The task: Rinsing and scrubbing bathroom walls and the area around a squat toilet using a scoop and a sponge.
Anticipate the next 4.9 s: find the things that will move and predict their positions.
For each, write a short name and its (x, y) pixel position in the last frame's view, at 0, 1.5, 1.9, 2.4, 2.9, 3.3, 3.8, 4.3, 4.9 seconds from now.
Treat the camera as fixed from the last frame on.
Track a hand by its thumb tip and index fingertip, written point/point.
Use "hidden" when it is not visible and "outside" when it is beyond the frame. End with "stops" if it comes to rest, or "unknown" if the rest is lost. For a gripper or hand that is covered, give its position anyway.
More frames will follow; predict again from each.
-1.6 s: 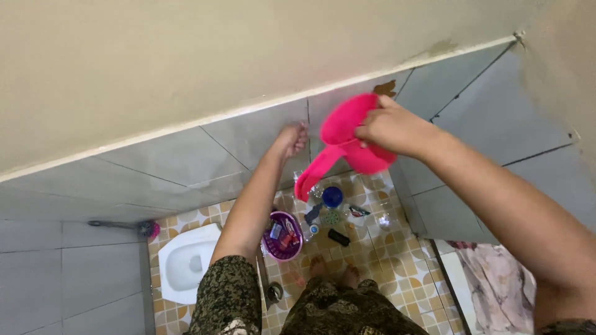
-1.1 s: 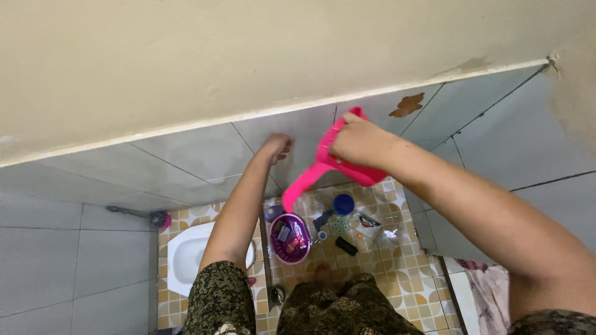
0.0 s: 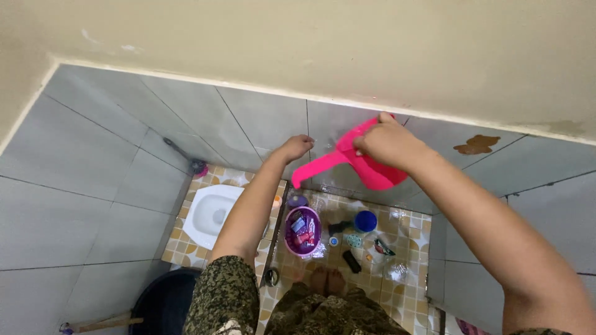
pink plastic water scoop: (371, 158) (342, 193) (313, 163) (254, 196) (192, 265) (173, 300) (178, 317) (199, 293) (176, 323)
left hand: (312, 143)/(311, 140) (246, 258)/(246, 258) (248, 253)/(248, 249) (211, 253)/(234, 247) (213, 288)/(217, 279) (188, 325)/(202, 325) outside outside outside
right hand: (361, 153)/(366, 154) (335, 182)/(334, 182) (301, 145)/(302, 148) (256, 187)/(258, 191) (217, 261)/(229, 260) (191, 315)/(201, 311) (189, 328)/(198, 317) (213, 294)/(217, 289) (199, 320)/(203, 314)

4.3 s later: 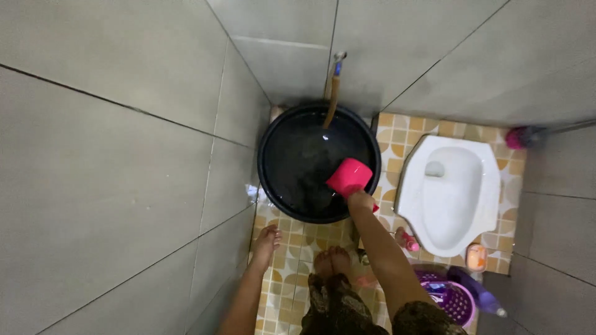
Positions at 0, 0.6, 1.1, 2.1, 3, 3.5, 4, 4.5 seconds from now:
pink plastic water scoop: (350, 178) (340, 193) (530, 267) outside outside outside outside outside
left hand: (273, 231)/(276, 227) (280, 243)/(283, 239) (319, 245)/(320, 246) (372, 232)/(369, 231) (392, 197)/(385, 195) (363, 200)/(359, 199) (357, 204)/(352, 202) (352, 209)/(348, 208)
right hand: (353, 200)/(356, 198) (351, 229)/(356, 229) (519, 324)/(519, 334) outside outside outside outside outside

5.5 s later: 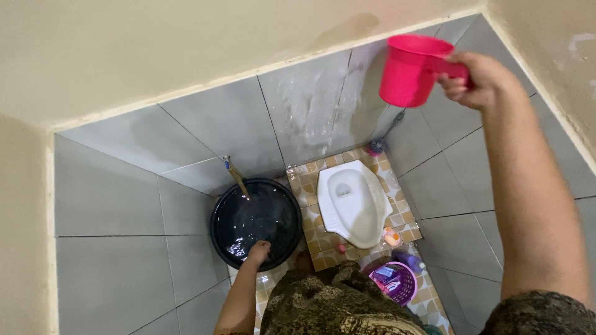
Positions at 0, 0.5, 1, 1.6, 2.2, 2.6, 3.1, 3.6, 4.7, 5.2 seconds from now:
pink plastic water scoop: (413, 71) (415, 98) (360, 117) (356, 124) (328, 162) (231, 148) (272, 165) (249, 149) (281, 225) (252, 233)
left hand: (269, 243)/(270, 246) (269, 245)/(271, 248) (265, 269)/(269, 269) (262, 284)/(263, 281) (202, 276)/(208, 270) (205, 286)/(213, 280) (196, 292)/(203, 285) (204, 298)/(210, 294) (235, 308)/(239, 304) (230, 304)/(233, 299)
right hand: (443, 64)/(446, 66) (408, 109)/(417, 110) (381, 109)/(382, 115) (357, 123)/(363, 128) (332, 146)/(337, 146) (241, 145)/(250, 152) (280, 150)/(289, 151) (240, 167)/(255, 159) (287, 247)/(291, 245) (264, 244)/(271, 246)

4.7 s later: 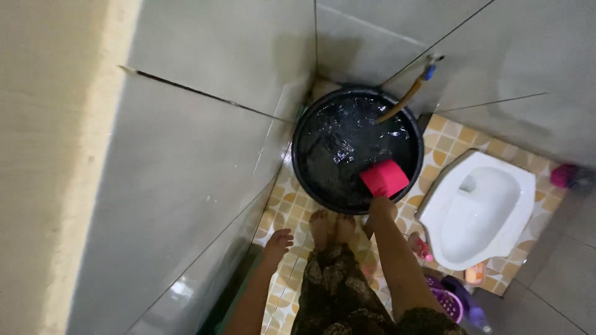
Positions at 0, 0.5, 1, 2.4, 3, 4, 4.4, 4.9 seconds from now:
pink plastic water scoop: (384, 179) (358, 170) (334, 71) (323, 69) (276, 129) (263, 194) (264, 200) (275, 204)
left hand: (285, 234)/(289, 230) (285, 230)/(288, 225) (279, 134)/(279, 115) (204, 227)/(221, 197) (195, 276)/(200, 239) outside/(180, 330) outside (220, 295)/(216, 280)
right hand: (374, 208)/(377, 207) (365, 200)/(369, 206) (345, 234)/(368, 194) (414, 277)/(402, 268) outside outside outside outside

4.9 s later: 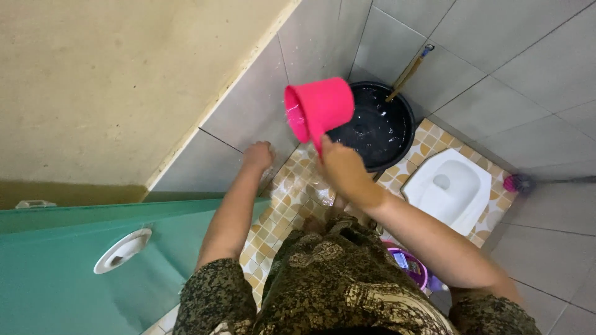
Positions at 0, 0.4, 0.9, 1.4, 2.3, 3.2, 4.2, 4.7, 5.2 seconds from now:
pink plastic water scoop: (319, 110) (304, 114) (365, 152) (377, 133) (380, 119) stops
left hand: (271, 150)/(268, 146) (274, 146)/(277, 145) (297, 147)/(296, 143) (325, 140)/(321, 136) (354, 156)/(345, 158) (361, 166)/(356, 165) (295, 244)/(292, 243) unknown
right hand: (319, 162)/(323, 142) (315, 169)/(320, 148) (372, 146)/(373, 157) (395, 133)/(401, 134) (404, 207)/(398, 210) (325, 254)/(316, 262) (307, 250)/(305, 244) (323, 258)/(317, 257) (391, 319)/(393, 327)

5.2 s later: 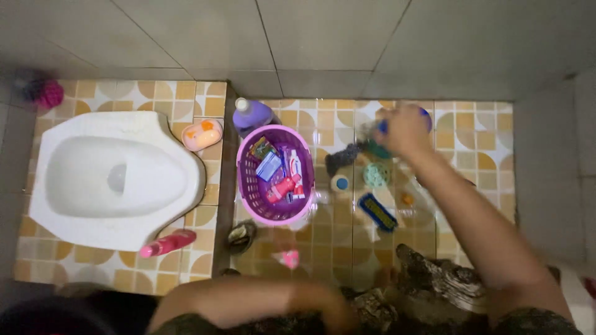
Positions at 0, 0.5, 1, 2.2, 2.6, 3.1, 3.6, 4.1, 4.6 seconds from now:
jar with blue lid: (400, 128) (381, 136) (270, 162) (228, 214) stops
large purple bottle with white cap: (251, 115) (251, 115) (251, 115) (251, 115) (258, 122) (263, 116) (249, 191) (251, 213) (261, 206)
small pink bottle: (169, 244) (169, 244) (169, 244) (169, 244) (170, 254) (165, 242) (219, 195) (246, 213) (244, 212)
right hand: (372, 134)/(381, 123) (367, 136)/(388, 98) (272, 151)/(271, 99) (265, 131)/(264, 95) (262, 139)/(268, 110) (264, 125)/(272, 84) (265, 199)/(251, 157) (267, 219)/(248, 187) (278, 213)/(260, 189)

